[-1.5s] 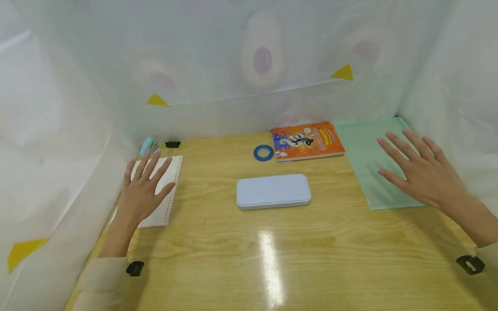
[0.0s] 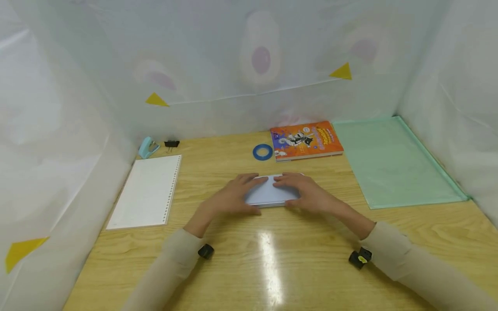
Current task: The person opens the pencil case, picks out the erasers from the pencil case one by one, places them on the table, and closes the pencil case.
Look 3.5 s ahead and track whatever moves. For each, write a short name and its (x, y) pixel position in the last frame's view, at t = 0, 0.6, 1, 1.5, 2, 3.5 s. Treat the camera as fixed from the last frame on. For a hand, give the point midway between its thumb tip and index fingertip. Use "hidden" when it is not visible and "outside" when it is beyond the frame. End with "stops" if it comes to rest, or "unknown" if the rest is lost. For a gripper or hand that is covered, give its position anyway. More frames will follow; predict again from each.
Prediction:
light blue pencil case: (272, 190) (272, 187) (270, 182) (267, 181) (274, 185) (270, 175)
left hand: (266, 194) (268, 187) (267, 179) (266, 181) (264, 186) (252, 188)
right hand: (282, 194) (279, 190) (278, 182) (280, 183) (290, 188) (301, 153)

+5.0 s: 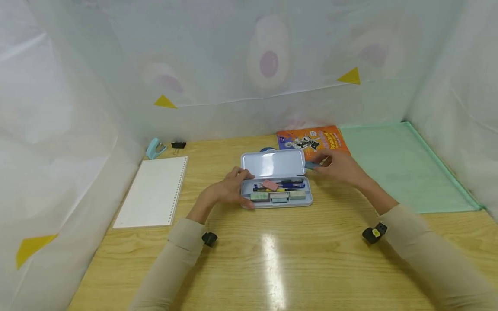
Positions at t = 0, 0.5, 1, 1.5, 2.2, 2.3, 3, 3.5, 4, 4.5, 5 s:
dark blue-gray eraser: (311, 166) (320, 171) stops
light pink eraser: (270, 185) (270, 185) (270, 185) (270, 185) (269, 185) (269, 185) (307, 170) (341, 168) stops
right hand: (315, 167) (325, 171) (326, 168) (290, 179) (268, 186) (268, 186) (308, 172) (341, 169) (344, 166) (325, 176) (301, 194)

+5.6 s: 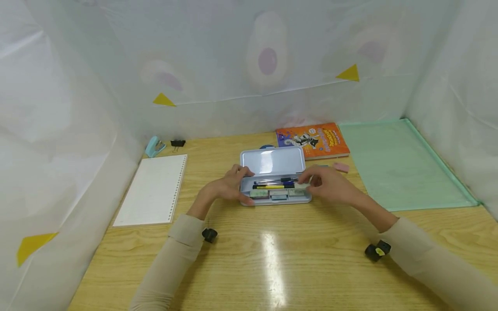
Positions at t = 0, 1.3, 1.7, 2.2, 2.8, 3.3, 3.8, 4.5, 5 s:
pale cream eraser: (301, 185) (325, 177) stops
white printed eraser: (296, 194) (296, 194) (296, 194) (296, 194) (296, 194) (295, 194) (300, 189) (341, 175) (342, 175)
right hand: (306, 186) (327, 174) (315, 183) (304, 198) (303, 195) (301, 196) (305, 187) (347, 173) (347, 172)

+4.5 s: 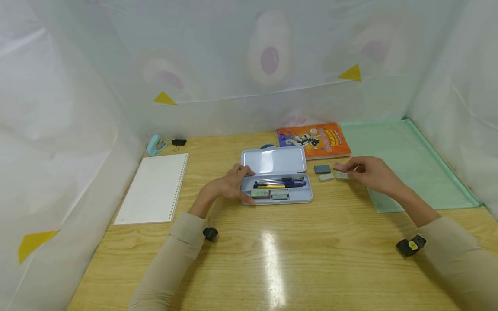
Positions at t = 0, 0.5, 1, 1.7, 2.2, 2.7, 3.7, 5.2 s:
grayish white eraser: (279, 192) (279, 192) (279, 192) (279, 192) (278, 194) (278, 194) (325, 183) hidden
right hand: (348, 173) (349, 173) (329, 176) (291, 191) (283, 194) (283, 197) (332, 183) (318, 186)

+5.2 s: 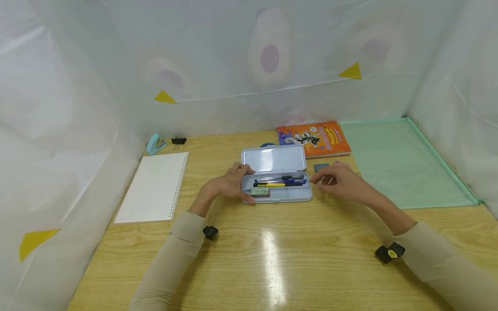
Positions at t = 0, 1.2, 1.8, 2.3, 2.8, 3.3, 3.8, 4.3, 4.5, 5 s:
light blue eraser: (280, 194) (278, 194) (293, 186) (327, 182) (352, 184) stops
right hand: (317, 185) (281, 194) (291, 185) (331, 178) (354, 181) (354, 178) (333, 177) (290, 185) (278, 186) (264, 192)

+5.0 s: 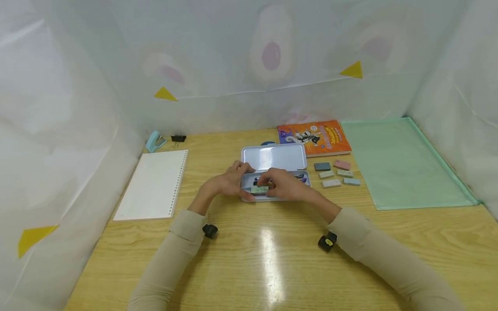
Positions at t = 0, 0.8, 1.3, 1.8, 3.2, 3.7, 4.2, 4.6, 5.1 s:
green patterned eraser: (260, 189) (294, 185) (330, 186) (333, 192) stops
dark pink eraser: hidden (262, 191) (262, 191) (262, 191) (262, 191) (262, 194) (262, 195) (261, 195) (275, 188)
right hand: (264, 191) (301, 186) (337, 188) (340, 192) (267, 198) (268, 197) (266, 193) (264, 195) (278, 187)

